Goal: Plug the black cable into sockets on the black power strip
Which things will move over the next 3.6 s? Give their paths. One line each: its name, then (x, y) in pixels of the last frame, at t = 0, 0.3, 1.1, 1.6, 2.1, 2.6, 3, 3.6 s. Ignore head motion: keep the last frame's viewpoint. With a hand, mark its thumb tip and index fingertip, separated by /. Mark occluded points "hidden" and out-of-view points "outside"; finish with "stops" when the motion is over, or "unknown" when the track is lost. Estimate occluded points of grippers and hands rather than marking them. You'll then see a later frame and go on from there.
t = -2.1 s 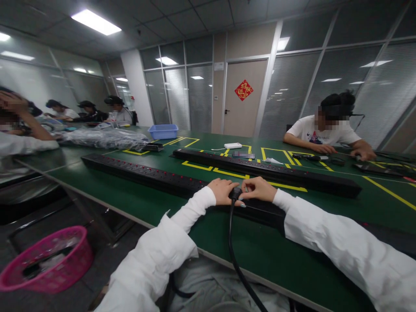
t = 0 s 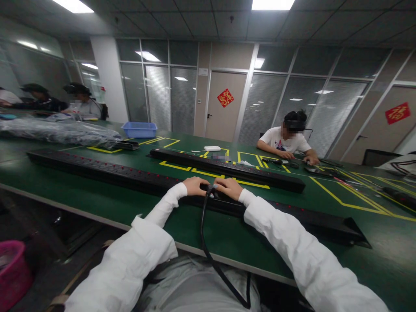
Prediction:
black power cable with plug: (202, 232) (202, 230) (195, 225) (195, 222) (200, 227) (201, 229) (201, 230) (200, 225)
right hand: (215, 185)/(216, 188) (221, 172)/(219, 187) (214, 185)/(222, 191) (215, 183)/(227, 185) (216, 182)/(228, 185) (218, 184)/(230, 186) (219, 185)/(231, 187) (214, 186)/(218, 188)

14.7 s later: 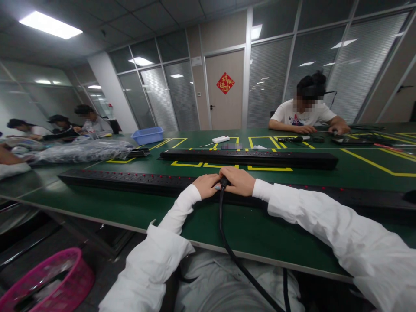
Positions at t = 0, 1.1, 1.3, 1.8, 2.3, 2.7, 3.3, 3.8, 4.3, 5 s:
black power cable with plug: (220, 224) (221, 223) (220, 223) (220, 224) (221, 224) (222, 224) (223, 226) (264, 220) stops
left hand: (222, 184)/(222, 182) (223, 184)/(223, 181) (223, 184)/(222, 181) (223, 183)/(223, 181) (223, 183)/(224, 181) (223, 182)/(223, 180) (225, 184)/(225, 180) (226, 184)/(227, 178) (226, 184)/(227, 178) (230, 191)/(229, 177)
right hand: (220, 186)/(223, 178) (219, 186)/(221, 176) (219, 185)/(221, 175) (219, 186)/(220, 175) (219, 185)/(220, 175) (220, 184)/(220, 175) (226, 184)/(225, 179) (245, 177)/(241, 176) stops

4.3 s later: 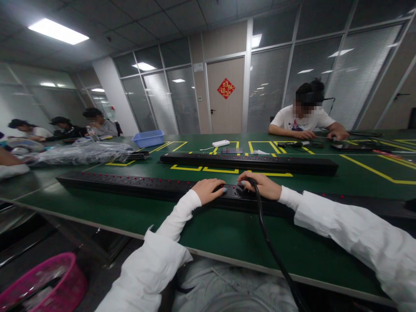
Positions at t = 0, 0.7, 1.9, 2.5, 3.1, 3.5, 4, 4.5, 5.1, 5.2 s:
black power cable with plug: (263, 226) (261, 227) (233, 227) (255, 224) (250, 226) (240, 235) stops
left hand: (226, 190)/(227, 183) (230, 197)/(229, 182) (244, 204)/(238, 188) (244, 204)/(235, 187) (244, 204)/(235, 187) (241, 201)/(233, 186) (240, 199)/(232, 187) stops
right hand: (244, 182)/(240, 181) (245, 183)/(240, 181) (234, 186)/(226, 174) (233, 181)/(228, 176) (232, 184)/(226, 179) (234, 195)/(224, 179) (237, 198)/(224, 179) stops

